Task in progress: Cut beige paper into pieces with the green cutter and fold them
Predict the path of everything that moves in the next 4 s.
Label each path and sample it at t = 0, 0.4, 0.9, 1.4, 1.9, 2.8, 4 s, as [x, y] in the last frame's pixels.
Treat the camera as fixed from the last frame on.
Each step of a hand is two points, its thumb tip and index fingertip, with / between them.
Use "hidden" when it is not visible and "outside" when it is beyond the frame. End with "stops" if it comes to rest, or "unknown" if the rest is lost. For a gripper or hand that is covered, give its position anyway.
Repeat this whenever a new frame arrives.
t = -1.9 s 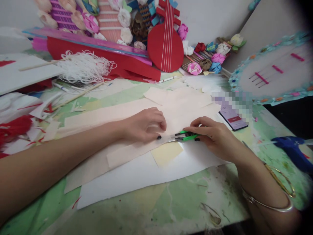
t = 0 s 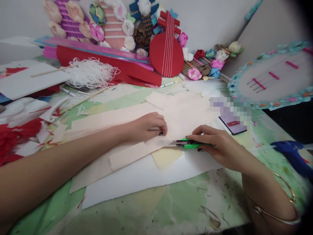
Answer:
green utility cutter: [188, 144] [186, 142] [185, 143] [191, 143] [193, 145] [186, 146] [178, 147]
right hand: [204, 144]/[185, 140] [202, 143]/[182, 138] [202, 143]/[182, 138] [207, 143]/[187, 138] [209, 145]/[190, 140] [202, 146]/[183, 140] [195, 148]/[176, 142]

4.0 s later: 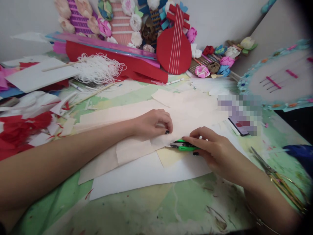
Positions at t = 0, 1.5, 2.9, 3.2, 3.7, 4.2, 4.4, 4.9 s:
large beige paper sheet: [151, 137] [150, 137] [150, 138] [149, 138] [151, 134] [157, 125] stops
left hand: [167, 131]/[171, 135] [166, 131]/[171, 135] [169, 133]/[173, 137] [167, 134]/[173, 138] [167, 126]/[171, 123] [159, 113]/[160, 106] [162, 105]/[159, 103] [169, 84]/[167, 84]
right hand: [202, 147]/[182, 140] [201, 149]/[180, 143] [199, 151]/[177, 145] [201, 151]/[178, 145] [202, 145]/[182, 140] [206, 150]/[184, 144] [208, 152]/[185, 149] [207, 154]/[185, 148]

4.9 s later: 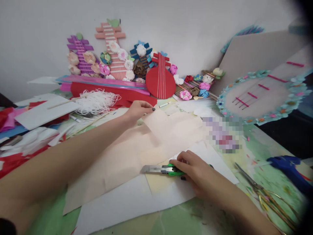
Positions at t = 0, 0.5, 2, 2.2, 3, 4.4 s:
green utility cutter: [172, 170] [172, 170] [172, 170] [172, 170] [172, 170] [179, 158]
large beige paper sheet: [139, 153] [139, 153] [139, 153] [139, 153] [139, 153] [160, 139]
small folded beige paper piece: [156, 120] [153, 121] [135, 113] stops
left hand: [154, 111]/[153, 111] [150, 118]/[149, 114] [163, 125]/[163, 126] [162, 105]/[160, 110] unknown
right hand: [192, 175]/[171, 170] [190, 176]/[172, 171] [188, 174]/[170, 170] [188, 174]/[168, 167] [187, 174]/[169, 168] [191, 164]/[175, 157]

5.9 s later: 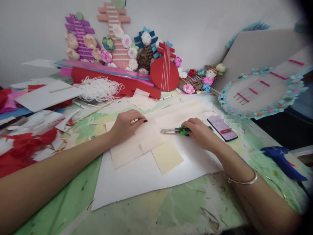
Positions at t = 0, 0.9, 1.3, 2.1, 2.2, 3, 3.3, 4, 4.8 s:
green utility cutter: [182, 131] [177, 134] [176, 134] [175, 135] [175, 134] [175, 135] [176, 136] stops
left hand: [145, 119]/[146, 121] [143, 117]/[143, 120] [141, 118]/[141, 121] [140, 122]/[140, 123] [141, 121]/[143, 120] [157, 134]/[154, 136] stops
right hand: [191, 130]/[182, 128] [184, 133]/[173, 133] [183, 131]/[172, 132] [184, 131]/[172, 133] [183, 130]/[173, 133] [184, 133]/[174, 134] [189, 134]/[176, 135] [188, 134]/[174, 134] [185, 135]/[175, 135]

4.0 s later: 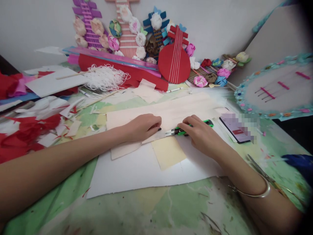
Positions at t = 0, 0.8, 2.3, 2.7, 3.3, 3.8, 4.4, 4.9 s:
left hand: [159, 127]/[156, 130] [159, 128]/[156, 129] [159, 128]/[156, 129] [157, 122]/[157, 121] [158, 125]/[160, 122] [153, 123]/[147, 116] [152, 116]/[148, 115] [152, 118]/[149, 117]
right hand: [194, 131]/[178, 130] [191, 132]/[179, 131] [194, 134]/[181, 132] [189, 132]/[176, 129] [185, 131]/[172, 130] [186, 131]/[172, 129] [185, 132]/[171, 130] [183, 132]/[171, 132]

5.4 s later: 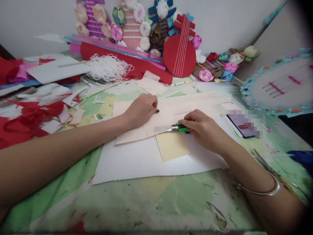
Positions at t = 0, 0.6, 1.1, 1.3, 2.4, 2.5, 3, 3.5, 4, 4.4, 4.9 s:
left hand: [156, 109]/[155, 109] [164, 117]/[161, 120] [163, 118]/[161, 120] [163, 118]/[161, 120] [164, 117]/[163, 117] [164, 117]/[163, 117] [163, 119]/[160, 118] [159, 114]/[149, 104] [154, 104]/[157, 106] [152, 107]/[159, 101] [161, 112]/[155, 107]

